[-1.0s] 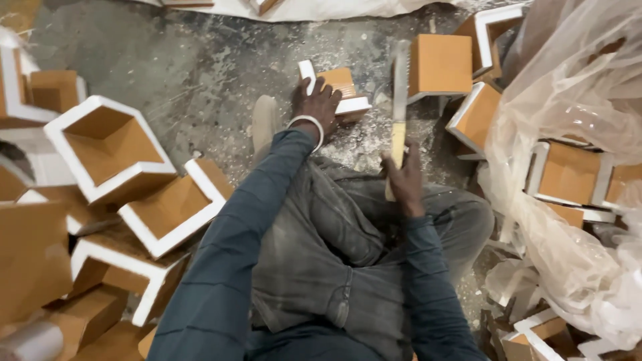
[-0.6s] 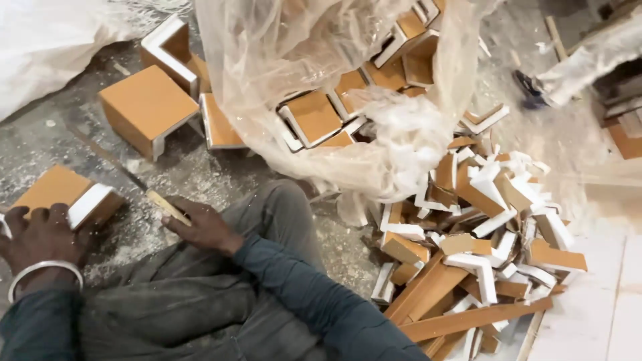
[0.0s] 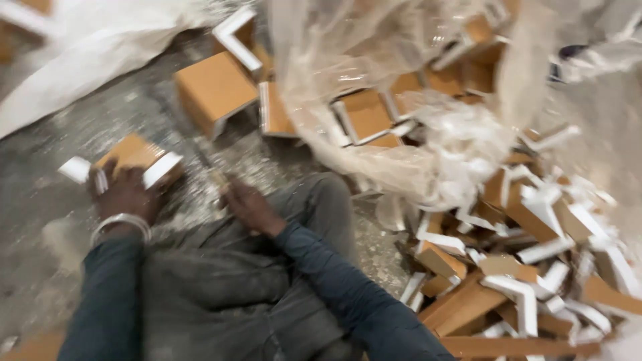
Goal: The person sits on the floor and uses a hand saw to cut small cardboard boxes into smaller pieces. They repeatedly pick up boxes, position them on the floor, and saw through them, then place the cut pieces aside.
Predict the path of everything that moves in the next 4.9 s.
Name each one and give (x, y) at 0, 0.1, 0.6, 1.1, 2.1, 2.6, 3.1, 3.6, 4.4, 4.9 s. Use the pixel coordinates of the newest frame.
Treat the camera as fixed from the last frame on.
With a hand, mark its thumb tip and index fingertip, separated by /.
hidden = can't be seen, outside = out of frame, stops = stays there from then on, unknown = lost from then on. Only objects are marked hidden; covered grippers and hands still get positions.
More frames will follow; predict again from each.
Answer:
hand saw with pale handle: (208, 166) (215, 175) (178, 168) (179, 170) (183, 171) (167, 165) (172, 166) (165, 163) (184, 180) (203, 195)
foam-lined cardboard corner box: (130, 167) (125, 169) (138, 165) (139, 163) (137, 157) (134, 158) (133, 154) (130, 153) (170, 179) (158, 173)
left hand: (155, 185)/(142, 173) (156, 186)/(135, 177) (158, 186)/(154, 172) (155, 180)/(156, 170) (152, 174)/(154, 167) (148, 171)/(152, 168) (150, 171)/(151, 164) (150, 167)/(147, 161) (179, 180)/(150, 164) (171, 138)/(143, 149)
right hand: (224, 193)/(221, 175) (223, 199)/(221, 184) (209, 200)/(202, 178) (208, 198)/(201, 181) (207, 193)/(206, 177) (194, 187)/(193, 171) (199, 188)/(201, 178) (195, 183)/(192, 170) (198, 190)/(199, 184) (226, 210)/(224, 199)

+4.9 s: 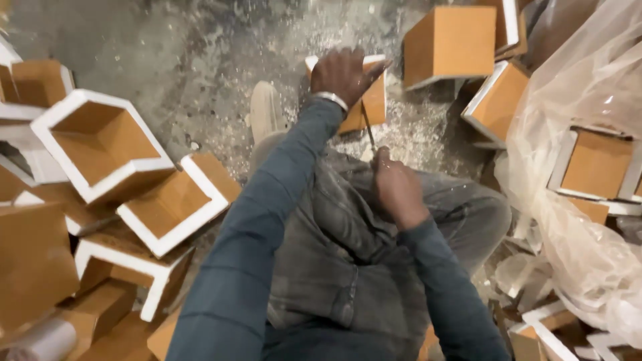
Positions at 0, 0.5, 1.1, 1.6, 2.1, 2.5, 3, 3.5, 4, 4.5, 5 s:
hand saw with pale handle: (370, 135) (371, 141) (371, 144) (368, 144) (365, 141) (370, 146) (363, 138) (370, 128) (361, 124) (362, 118) (356, 141)
foam-lined cardboard corner box: (352, 92) (353, 90) (358, 85) (358, 84) (357, 80) (359, 79) (360, 101) (349, 96) (348, 90) (350, 73) (333, 73)
left hand: (390, 68)/(355, 63) (389, 57)/(352, 63) (388, 50)/(354, 62) (377, 38)/(344, 57) (376, 32)/(345, 51) (376, 28)/(345, 53) (381, 45)/(350, 63) (344, 119)/(365, 88) (332, 101)/(363, 67) (341, 97)/(359, 52) (332, 90)/(349, 43)
right hand: (379, 161)/(383, 151) (377, 159)/(382, 152) (381, 174)/(383, 161) (377, 161)/(378, 154) (375, 163)/(378, 152) (374, 172)/(379, 164) (363, 157)/(370, 150) (368, 132)/(371, 133) (364, 147)/(371, 139) (367, 142)/(370, 136) (355, 162)/(359, 157)

